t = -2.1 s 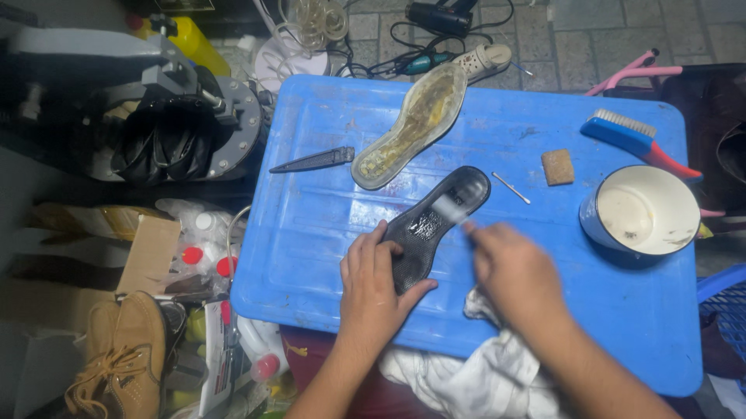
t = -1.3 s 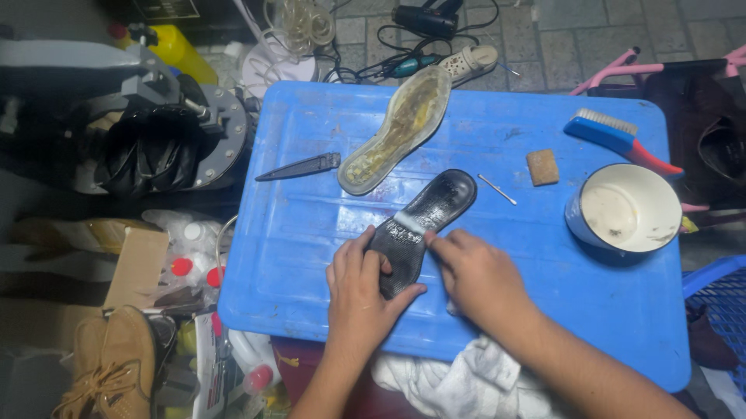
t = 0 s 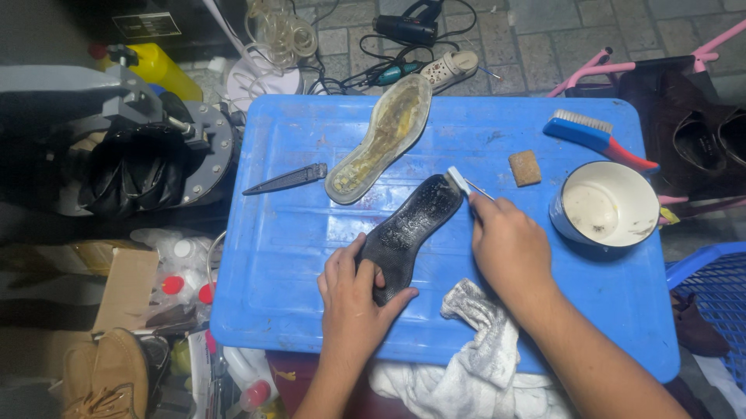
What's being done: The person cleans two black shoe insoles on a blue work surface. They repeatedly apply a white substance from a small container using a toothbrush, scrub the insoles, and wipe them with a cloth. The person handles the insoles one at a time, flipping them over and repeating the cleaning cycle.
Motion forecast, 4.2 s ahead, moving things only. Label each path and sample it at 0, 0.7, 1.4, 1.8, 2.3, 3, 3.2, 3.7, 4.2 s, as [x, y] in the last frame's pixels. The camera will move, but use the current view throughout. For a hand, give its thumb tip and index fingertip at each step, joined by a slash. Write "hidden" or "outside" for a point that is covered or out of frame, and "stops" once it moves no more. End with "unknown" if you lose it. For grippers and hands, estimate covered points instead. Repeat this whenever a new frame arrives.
white toothbrush: [477, 193] [461, 216] [452, 233] [567, 200] [599, 207] [458, 214] [421, 247] [428, 232] [458, 226]
left hand: [416, 295]/[377, 284] [414, 293]/[376, 281] [416, 296]/[377, 284] [413, 294]/[374, 284] [414, 301]/[375, 290] [398, 282]/[375, 285] [409, 291]/[377, 287] [414, 296]/[370, 267] [412, 293]/[369, 272]
right hand: [477, 217]/[472, 198] [467, 250]/[457, 234] [458, 251]/[453, 242] [585, 221]/[586, 202] [619, 221]/[617, 202] [470, 233]/[466, 217] [444, 258]/[435, 242] [434, 256]/[426, 240] [460, 254]/[458, 248]

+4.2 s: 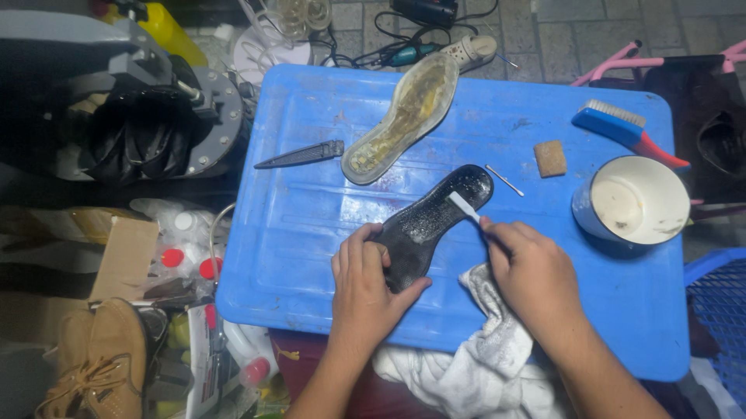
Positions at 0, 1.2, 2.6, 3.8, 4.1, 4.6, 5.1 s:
black insole: [428, 223] [430, 222] [429, 225] [434, 226] [429, 222] [406, 241] [389, 252]
white toothbrush: [478, 219] [494, 193] [434, 242] [510, 186] [527, 203] [524, 208] [524, 208]
stained white cloth: [484, 355] [484, 355] [484, 355] [484, 355] [484, 355] [477, 332] [462, 339]
left hand: [426, 285]/[385, 260] [426, 288]/[387, 270] [428, 287]/[390, 264] [432, 287]/[391, 271] [424, 285]/[391, 266] [395, 300]/[369, 268] [429, 319]/[415, 296]
right hand: [479, 247]/[476, 241] [493, 214]/[490, 203] [456, 255]/[447, 243] [515, 216]/[513, 193] [505, 258]/[513, 228] [524, 242]/[520, 238] [470, 261]/[484, 250]

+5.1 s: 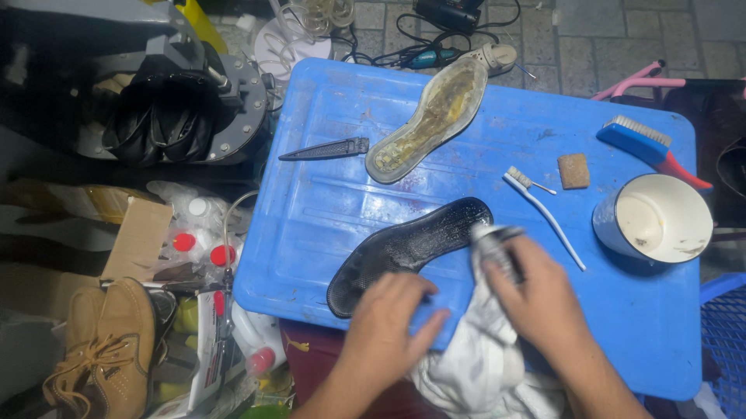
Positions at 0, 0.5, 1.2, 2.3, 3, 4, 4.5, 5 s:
black insole: [408, 248] [412, 243] [422, 228] [421, 239] [413, 240] [425, 245] [419, 250] [459, 209]
stained white cloth: [480, 338] [456, 329] [440, 355] [460, 355] [454, 347] [422, 356] [458, 360] [458, 360]
left hand: [445, 317]/[432, 294] [409, 292]/[375, 268] [413, 307]/[372, 272] [409, 308]/[371, 279] [385, 291]/[346, 247] [299, 283]/[317, 305] [373, 297]/[346, 259] [331, 173]/[336, 178]
right hand: [488, 263]/[502, 252] [461, 224]/[474, 197] [408, 293]/[390, 246] [455, 255]/[469, 203] [453, 262]/[451, 208] [405, 337]/[405, 319] [429, 301]/[429, 279] [465, 198]/[484, 147]

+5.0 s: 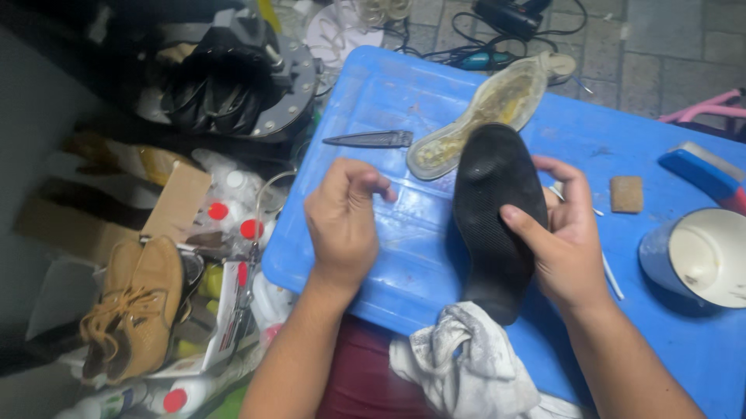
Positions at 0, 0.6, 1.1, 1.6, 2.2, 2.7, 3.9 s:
black insole: [499, 221] [462, 275] [459, 295] [451, 311] [450, 316] stops
left hand: [376, 167]/[380, 174] [464, 251]/[462, 217] [472, 263]/[460, 230] [474, 267]/[458, 244] [478, 274]/[460, 255] [479, 273]/[459, 252] [470, 272]/[449, 249]
right hand: [510, 211]/[536, 160] [477, 278]/[502, 219] [484, 275]/[502, 237] [481, 277]/[490, 258] [480, 284]/[485, 266] [481, 284]/[482, 261] [484, 280]/[479, 263]

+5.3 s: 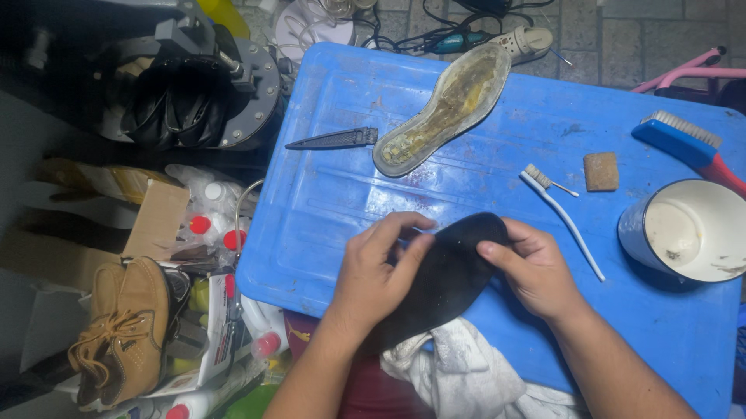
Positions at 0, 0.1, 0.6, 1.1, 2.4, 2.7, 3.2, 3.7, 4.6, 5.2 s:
black insole: [434, 285] [436, 276] [440, 255] [439, 247] [70, 218] [65, 185] [118, 196] [131, 220] stops
black insole with yellowish underside: [445, 111] [445, 111] [445, 111] [445, 111] [445, 111] [445, 111] [445, 111] [445, 111] [446, 131] [470, 218]
left hand: [426, 241]/[424, 226] [416, 236]/[414, 228] [332, 284]/[347, 306] [399, 304]/[378, 237] [88, 256]/[46, 247] [82, 207]/[37, 197] [119, 215]/[99, 196] [147, 190]/[147, 181] [450, 177]/[429, 120] [380, 202]/[383, 213]
right hand: [486, 247]/[470, 235] [487, 239]/[474, 230] [507, 219]/[493, 212] [508, 214]/[494, 203] [514, 193]/[516, 190] unknown

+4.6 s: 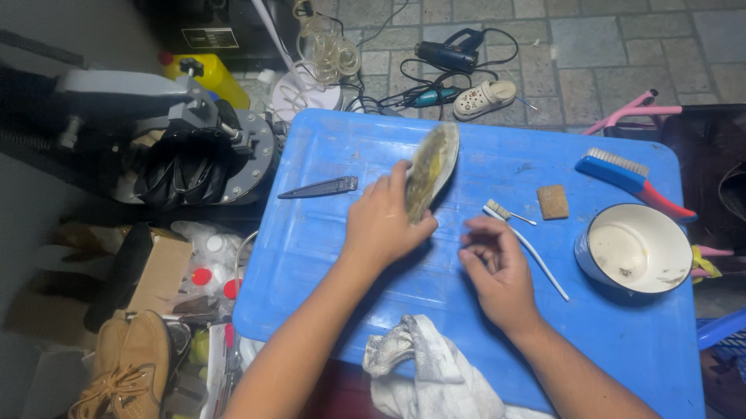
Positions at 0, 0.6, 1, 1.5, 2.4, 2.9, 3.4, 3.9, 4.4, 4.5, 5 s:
black insole with yellowish underside: [429, 175] [450, 256] [458, 250] [447, 250] [439, 253] [436, 257] [442, 260] stops
white toothbrush: [530, 249] [530, 249] [530, 249] [544, 254] [672, 270] [692, 262] [520, 269] [524, 258] [489, 280] [521, 266] [536, 255]
left hand: [423, 217]/[405, 166] [357, 238]/[362, 248] [453, 301]/[462, 269] [462, 285]/[467, 273] [456, 276]/[444, 275] [461, 288]/[443, 254] [472, 298]/[441, 261] [462, 299]/[437, 265] [457, 295]/[435, 269] stops
right hand: [464, 254]/[472, 226] [518, 245]/[522, 221] [519, 251]/[544, 218] [542, 260]/[557, 252] [691, 284]/[689, 275] [704, 279]/[713, 267] [532, 287]/[533, 273] [531, 281]/[529, 272] [499, 307]/[495, 290] [530, 294]/[523, 276] [540, 286]/[540, 263]

